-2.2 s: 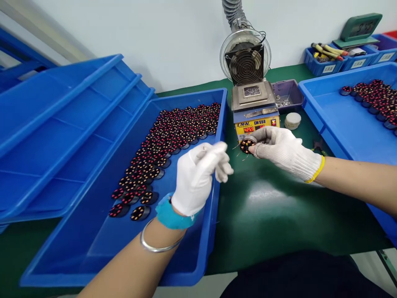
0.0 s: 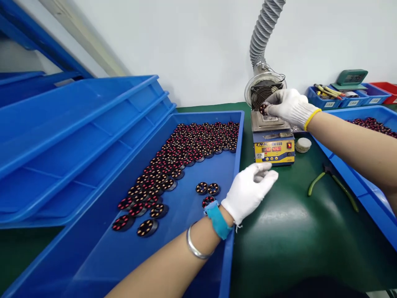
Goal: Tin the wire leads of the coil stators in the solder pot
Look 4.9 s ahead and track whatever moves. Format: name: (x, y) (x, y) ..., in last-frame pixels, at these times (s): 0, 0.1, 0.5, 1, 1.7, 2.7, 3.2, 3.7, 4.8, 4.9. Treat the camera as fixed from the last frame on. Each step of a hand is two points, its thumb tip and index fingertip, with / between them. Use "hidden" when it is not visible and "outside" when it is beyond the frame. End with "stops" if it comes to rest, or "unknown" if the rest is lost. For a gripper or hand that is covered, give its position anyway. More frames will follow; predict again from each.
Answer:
black coil stator with yellow marks: (264, 108) (257, 123) (260, 153) (273, 120) (277, 107) (342, 129) hidden hidden hidden hidden
black coil stator with yellow marks: (213, 189) (213, 189) (213, 189) (213, 189) (213, 189) (213, 189) (213, 189) (216, 188) (268, 171) (268, 173)
left hand: (278, 174)/(272, 166) (271, 167)/(263, 156) (263, 162)/(257, 162) (267, 161)/(262, 160) (271, 163)/(265, 163) unknown
right hand: (266, 110)/(268, 108) (259, 124)/(260, 120) (259, 152)/(257, 152) (275, 122)/(273, 118) (279, 106)/(280, 107) (347, 124)/(351, 124) (347, 116)/(341, 123) (285, 176)/(270, 149) (263, 181)/(261, 167) (263, 186)/(259, 165)

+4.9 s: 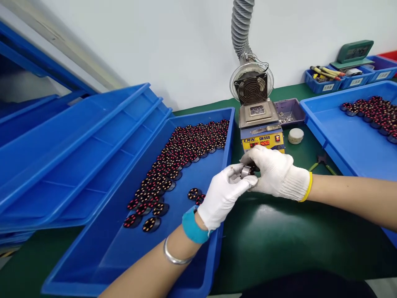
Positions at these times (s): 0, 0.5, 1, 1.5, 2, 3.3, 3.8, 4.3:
black coil stator with yellow marks: (248, 171) (250, 183) (253, 188) (251, 177) (249, 177) (248, 160) (246, 166) (259, 103)
left hand: (258, 178)/(251, 170) (254, 175)/(252, 187) (249, 167)/(248, 191) (253, 184)/(252, 162) (258, 187)/(245, 186) (255, 177)/(244, 181) (236, 165)/(237, 178) (261, 185)/(259, 191)
right hand: (245, 184)/(243, 163) (259, 175)/(260, 175) (264, 190)/(248, 183) (260, 179)/(253, 171) (259, 180)/(249, 172) (251, 164)/(247, 157) (248, 170)/(245, 161) (264, 109)/(258, 100)

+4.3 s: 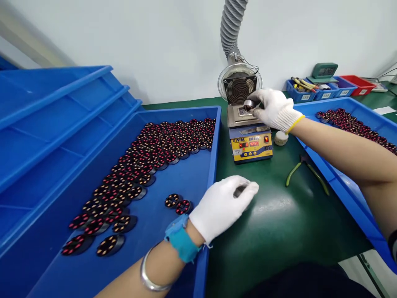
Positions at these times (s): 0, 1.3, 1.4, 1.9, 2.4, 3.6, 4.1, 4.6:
black coil stator with yellow marks: (250, 105) (224, 146) (220, 161) (238, 137) (251, 101) hidden (323, 127) hidden
black coil stator with red marks: (184, 207) (184, 207) (184, 207) (184, 207) (184, 207) (184, 207) (184, 207) (181, 174)
left hand: (255, 184)/(251, 191) (236, 166)/(229, 157) (234, 165)/(228, 159) (243, 168)/(238, 158) (248, 174)/(244, 162) (200, 197)/(190, 177) unknown
right hand: (254, 111)/(249, 102) (225, 149)/(223, 140) (224, 162)/(218, 147) (239, 138)/(237, 133) (250, 101)/(251, 98) unknown

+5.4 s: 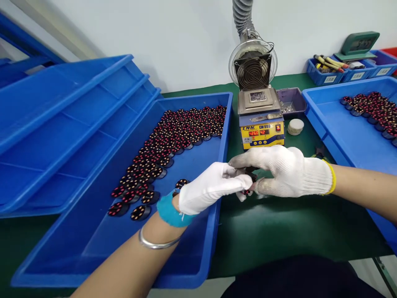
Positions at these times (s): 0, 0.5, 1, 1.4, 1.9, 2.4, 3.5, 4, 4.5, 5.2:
black coil stator with red marks: (249, 184) (251, 170) (254, 156) (250, 160) (253, 159) (257, 148) (253, 80) (257, 77) (248, 99) (228, 150)
left hand: (253, 183)/(251, 187) (256, 177)/(257, 160) (261, 186)/(250, 168) (253, 167)/(250, 180) (252, 169)/(248, 181) (254, 171)/(246, 188) (261, 189)/(260, 187) (262, 190)/(260, 185) (262, 192)/(260, 187) (239, 157)/(237, 149)
right hand: (257, 183)/(233, 162) (261, 171)/(246, 151) (258, 156)/(255, 142) (254, 161)/(251, 147) (255, 160)/(251, 145) (259, 148)/(256, 133) (256, 84)/(255, 72) (261, 88)/(261, 76) unknown

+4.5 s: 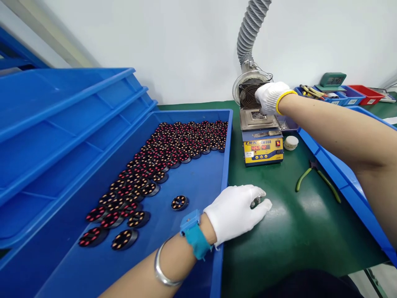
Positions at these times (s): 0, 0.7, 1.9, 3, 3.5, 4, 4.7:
black coil stator with red marks: (256, 120) (247, 161) (263, 109) hidden (344, 137) hidden hidden
black coil stator with yellow marks: (180, 203) (180, 203) (180, 203) hidden hidden (216, 168) (247, 183)
left hand: (270, 204)/(265, 199) (250, 170)/(245, 162) (259, 175)/(256, 170) (202, 198)/(199, 184) unknown

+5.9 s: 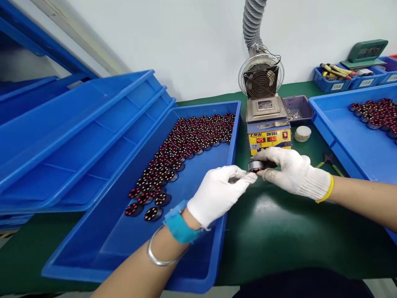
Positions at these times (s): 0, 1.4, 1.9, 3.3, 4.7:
black coil stator with yellow marks: (257, 167) (257, 158) (255, 159) (265, 140) (248, 103)
left hand: (253, 180)/(246, 186) (262, 179)/(252, 165) (264, 172)/(254, 172) (262, 182)/(248, 196) (252, 164)/(247, 152)
right hand: (262, 170)/(253, 161) (259, 156)/(257, 158) (257, 157)/(255, 161) (266, 142)/(263, 135) (248, 103)/(253, 101)

